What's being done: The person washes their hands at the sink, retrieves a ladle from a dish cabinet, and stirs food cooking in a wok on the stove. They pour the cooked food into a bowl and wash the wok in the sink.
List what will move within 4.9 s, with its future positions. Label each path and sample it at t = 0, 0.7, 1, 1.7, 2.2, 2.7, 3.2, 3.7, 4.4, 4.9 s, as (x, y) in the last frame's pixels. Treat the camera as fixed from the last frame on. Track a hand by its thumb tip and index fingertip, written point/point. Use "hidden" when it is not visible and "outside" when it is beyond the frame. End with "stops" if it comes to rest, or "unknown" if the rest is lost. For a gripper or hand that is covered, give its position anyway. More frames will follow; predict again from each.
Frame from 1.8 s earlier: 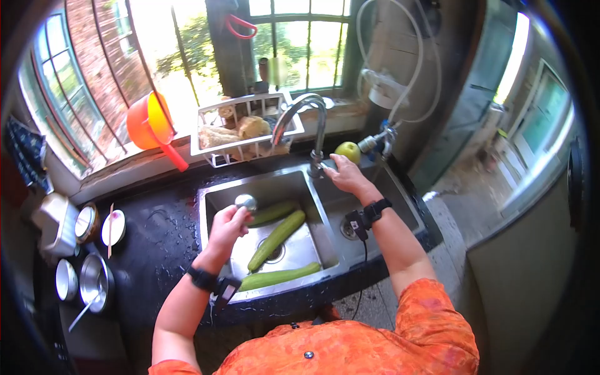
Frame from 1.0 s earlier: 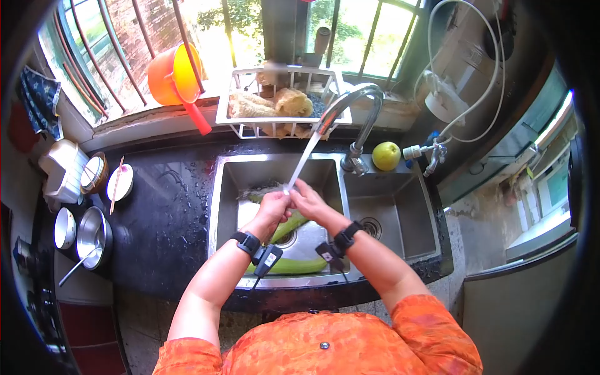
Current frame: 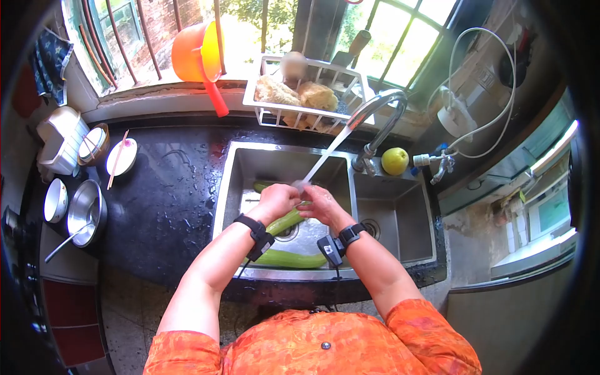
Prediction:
small metal spoon: (299, 190) (287, 208) (275, 198) (275, 197) (286, 194) (290, 194) (303, 186) (229, 238) outside hidden
left hand: (299, 197)/(294, 199) (281, 196)/(286, 201) (283, 196)/(287, 200) (279, 195)/(281, 195) (290, 195)/(288, 194) (295, 193)/(291, 193) (295, 195)/(293, 193) (225, 261)/(224, 260) outside unknown
right hand: (306, 184)/(299, 188) (292, 205)/(291, 207) (289, 200)/(289, 204) (290, 201)/(286, 203) (295, 197)/(294, 198) (296, 209)/(301, 205) (376, 178)/(375, 178) (372, 158)/(367, 156) (136, 332)/(137, 326) outside/(100, 374)

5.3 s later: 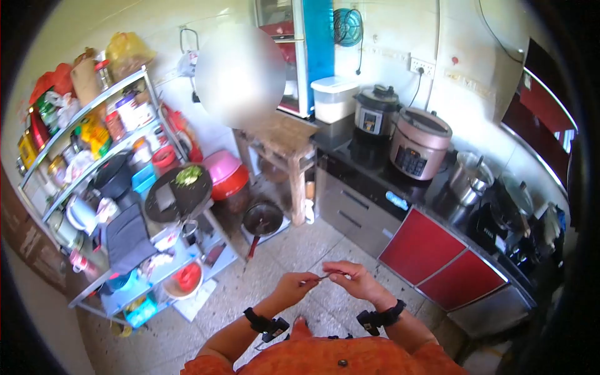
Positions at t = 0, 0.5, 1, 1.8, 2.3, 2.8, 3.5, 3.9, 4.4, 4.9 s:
small metal spoon: (319, 278) (335, 159) (337, 121) (297, 83) (291, 74) (292, 52) hidden hidden hidden hidden
red and glass cabinet door: (289, 77) (289, 77) (291, 65) (257, 64) (244, 60) stops
left hand: (316, 281)/(318, 277) (302, 156)/(302, 149) (302, 67)/(304, 63) (255, 68)/(252, 59) (290, 80)/(291, 75) (294, 52)/(294, 52) (303, 52)/(302, 52) (282, 56)/(283, 52) (277, 57)/(279, 55) (262, 63)/(262, 63)
right hand: (331, 274)/(326, 263) (348, 162)/(346, 160) (347, 121)/(346, 119) (304, 84)/(303, 82) (291, 80)/(286, 75) (315, 95)/(312, 91) (316, 100)/(314, 97) (320, 103)/(319, 100) (320, 106)/(319, 104) (316, 106)/(315, 105)

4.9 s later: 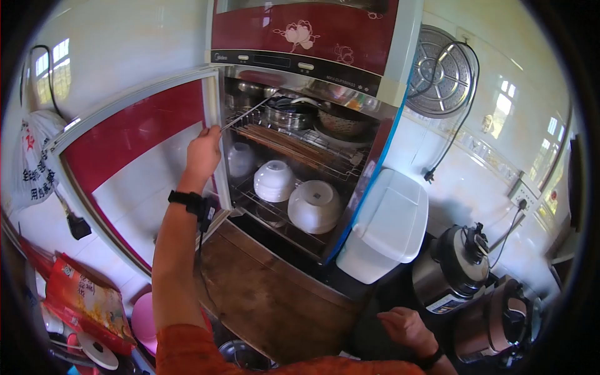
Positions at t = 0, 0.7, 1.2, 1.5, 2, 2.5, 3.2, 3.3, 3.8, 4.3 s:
red and glass cabinet door: (141, 169) (141, 169) (181, 188) hidden hidden hidden hidden hidden hidden hidden
long steel ladle: (251, 111) (363, 280) (443, 296) (485, 368) hidden hidden hidden hidden hidden hidden
left hand: (217, 134)/(217, 132) (245, 319)/(253, 309) (109, 240)/(110, 227) unknown
right hand: (386, 319)/(383, 314) (319, 305)/(305, 299) (427, 321)/(409, 331) unknown

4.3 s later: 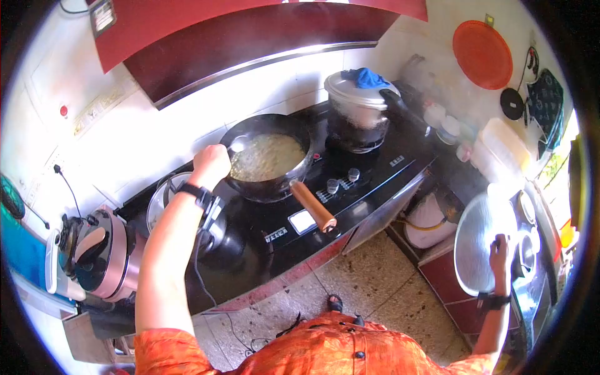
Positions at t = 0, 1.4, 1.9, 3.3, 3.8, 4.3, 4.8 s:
long steel ladle: (231, 153) (249, 168) (275, 136) (245, 146) (272, 165) (261, 150) (263, 163)
glass wok lid: (483, 244) (452, 266) (450, 266) (443, 258) (443, 258) (451, 205) (453, 190)
left hand: (221, 156)/(222, 155) (237, 169)/(233, 174) (265, 143)/(263, 142) (232, 151)/(237, 148) (249, 175)/(257, 167) (247, 153)/(250, 149) (243, 169)/(247, 165)
right hand: (495, 243)/(497, 235) (461, 266)/(461, 270) (461, 264)/(459, 267) (454, 255)/(453, 257) (452, 256)/(452, 258) (458, 207)/(462, 204) (458, 180)/(460, 177)

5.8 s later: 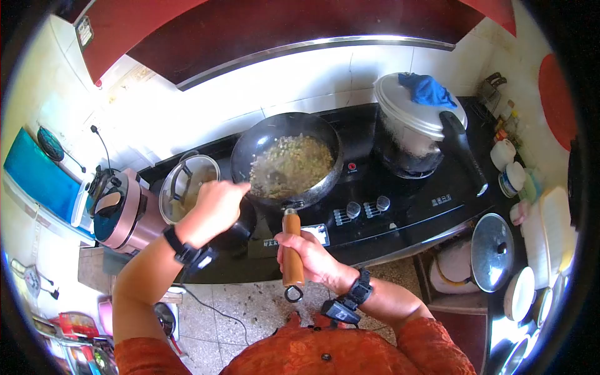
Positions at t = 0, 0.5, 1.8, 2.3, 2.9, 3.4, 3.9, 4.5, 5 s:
long steel ladle: (258, 185) (285, 161) (241, 168) (255, 182) (241, 166) (253, 146) (515, 259) hidden (502, 359)
large white bowl: (519, 294) (519, 294) (519, 294) (519, 294) (519, 294) (519, 294) (519, 294) (506, 321) (461, 365)
left hand: (235, 194)/(245, 186) (269, 165)/(280, 157) (216, 153)/(220, 162) (223, 161)/(227, 171) (206, 151)/(210, 162) (193, 122)/(199, 125) (538, 224)/(530, 233) unknown
right hand: (281, 231)/(277, 236) (282, 228)/(277, 232) (385, 265)/(375, 269) (383, 272)/(374, 275) (382, 276)/(375, 279) (412, 316)/(405, 318) (507, 324)/(501, 322) (497, 344)/(500, 330) (475, 372)/(473, 349)

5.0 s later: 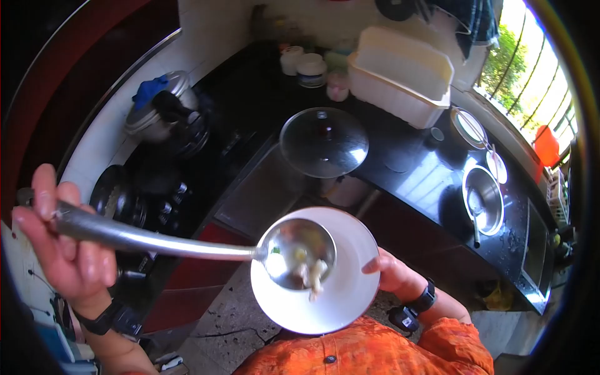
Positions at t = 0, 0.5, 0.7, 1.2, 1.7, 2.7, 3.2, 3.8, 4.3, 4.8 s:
long steel ladle: (192, 248) (128, 366) outside (149, 367) (175, 347) (171, 326) (290, 314) (284, 216) (346, 215) (387, 194)
large white bowl: (315, 271) (264, 286) (260, 294) (254, 295) (255, 292) (279, 274) (306, 265) (346, 240) (381, 217) (414, 177)
right hand: (368, 265)/(342, 241) (318, 284)/(297, 257) (311, 289)/(292, 263) (308, 293)/(287, 270) (309, 292)/(290, 265) (337, 279)/(318, 249) (357, 278)/(343, 249) (387, 259)/(374, 236) (408, 240)/(397, 224) (430, 203)/(422, 194)

